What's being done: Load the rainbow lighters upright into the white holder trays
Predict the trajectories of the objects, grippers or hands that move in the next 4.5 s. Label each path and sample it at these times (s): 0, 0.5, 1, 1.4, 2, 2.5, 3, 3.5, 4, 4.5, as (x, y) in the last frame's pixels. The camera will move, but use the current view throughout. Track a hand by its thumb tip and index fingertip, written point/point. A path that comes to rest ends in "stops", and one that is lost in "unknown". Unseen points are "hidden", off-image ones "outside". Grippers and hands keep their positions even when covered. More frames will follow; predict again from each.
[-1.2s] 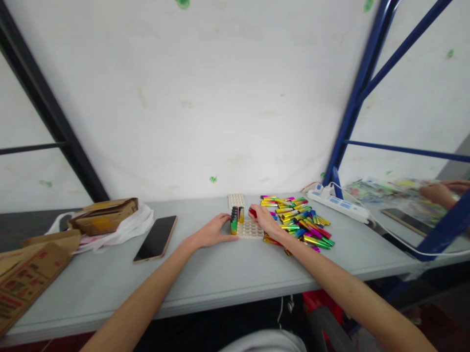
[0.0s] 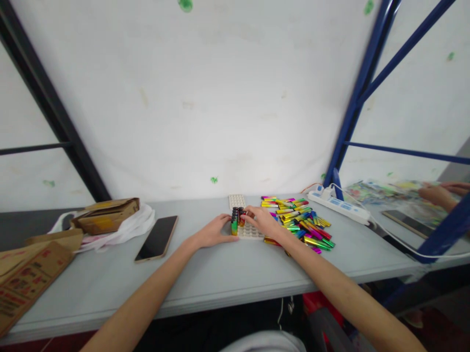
magenta and gold lighter: hidden hidden (267, 199) (262, 191) (255, 204) (253, 211) (252, 212) (250, 210) (244, 216) (241, 220)
right hand: (242, 217)/(242, 216) (265, 194)/(263, 196) (271, 201)/(269, 202) (263, 193)/(262, 193) (249, 197)/(249, 203) (250, 202)/(255, 215) (248, 202)/(252, 216) (249, 199)/(246, 215) (241, 213)/(243, 214) (239, 222)/(244, 224)

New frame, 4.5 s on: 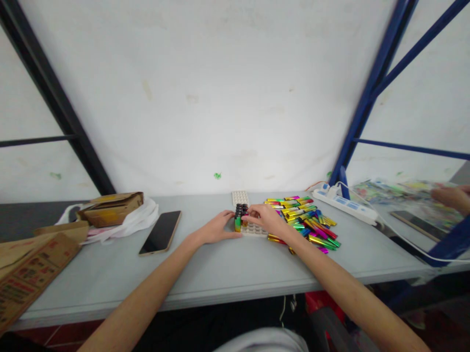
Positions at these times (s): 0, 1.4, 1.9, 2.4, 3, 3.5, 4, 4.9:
magenta and gold lighter: hidden (266, 200) (260, 203) (259, 211) (255, 213) (255, 212) (252, 216) (246, 219)
right hand: (242, 219)/(247, 220) (263, 199)/(260, 200) (255, 200)/(255, 210) (247, 208)/(258, 219) (245, 212)/(251, 220) (245, 211)/(252, 219) (245, 215)/(249, 220) (245, 219)/(249, 220)

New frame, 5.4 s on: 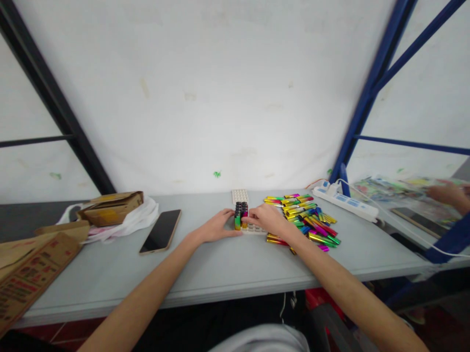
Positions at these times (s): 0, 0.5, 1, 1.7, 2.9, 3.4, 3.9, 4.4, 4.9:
silver and gold lighter: hidden (300, 245) (301, 243) (294, 231) (251, 195) (257, 200) (261, 203) stops
right hand: (242, 218)/(252, 222) (294, 246)/(292, 242) (298, 244)/(291, 238) (291, 234)/(292, 234) (255, 199)/(257, 196) (253, 197)/(252, 198) (253, 199)/(262, 213) (251, 204)/(260, 215) (253, 201)/(257, 211)

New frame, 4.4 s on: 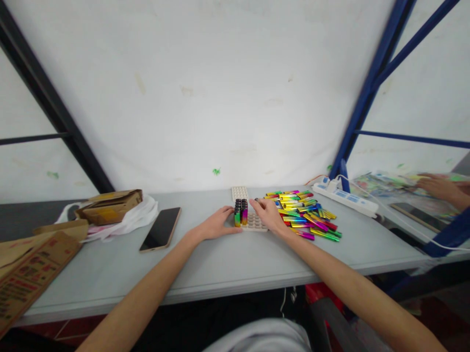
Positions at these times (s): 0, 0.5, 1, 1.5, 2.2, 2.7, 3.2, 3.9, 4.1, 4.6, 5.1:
silver and gold lighter: (258, 203) (261, 201) (248, 213) (244, 218) stops
silver and gold lighter: hidden hidden hidden hidden hidden (286, 196) (270, 199) (266, 201) (264, 205) (262, 207) (260, 205)
right hand: (251, 201)/(260, 212) (253, 198)/(257, 208) (245, 211)/(244, 207) (243, 217)/(242, 211) (293, 200)/(283, 197) (286, 198)/(282, 196) (259, 199)/(264, 202) (257, 197)/(266, 210) (256, 202)/(266, 214) (254, 205)/(263, 214) (252, 202)/(256, 209)

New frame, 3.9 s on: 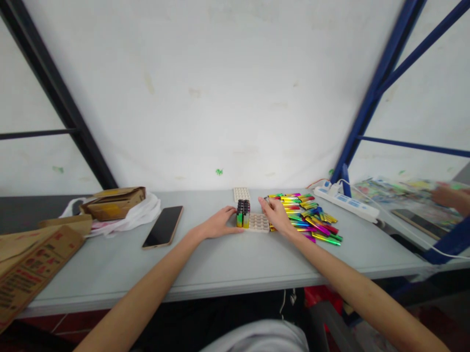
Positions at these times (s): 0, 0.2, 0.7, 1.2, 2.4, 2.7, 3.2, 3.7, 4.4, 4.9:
silver and gold lighter: (268, 202) (266, 206) (264, 208) (262, 206) (253, 210) stops
green and gold lighter: hidden hidden hidden hidden hidden hidden (285, 210) (276, 197) (267, 197) (267, 201)
right hand: (259, 198)/(268, 212) (259, 203)/(268, 215) (257, 206)/(265, 216) (255, 202)/(258, 210) (262, 198)/(263, 207) (277, 194)/(281, 207) (282, 217)/(283, 217) (278, 190)/(282, 194) (267, 198)/(265, 193) (257, 197)/(263, 210)

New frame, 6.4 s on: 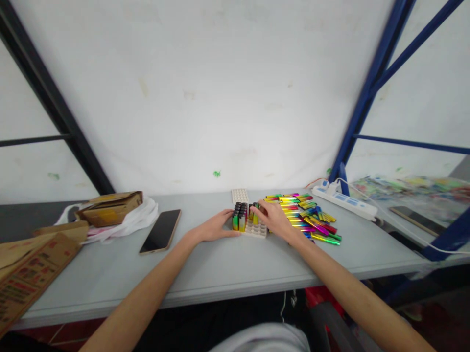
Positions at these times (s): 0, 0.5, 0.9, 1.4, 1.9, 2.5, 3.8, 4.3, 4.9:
red and gold lighter: hidden hidden (278, 219) (277, 220) (275, 191) (263, 202) (260, 210) (251, 217) (251, 218)
right hand: (251, 208)/(258, 215) (248, 218)/(259, 224) (274, 206)/(276, 209) (277, 223)/(278, 221) (272, 182)/(270, 190) (254, 199)/(262, 211) (254, 202)/(255, 209) (250, 212)/(249, 211) (262, 203)/(260, 205)

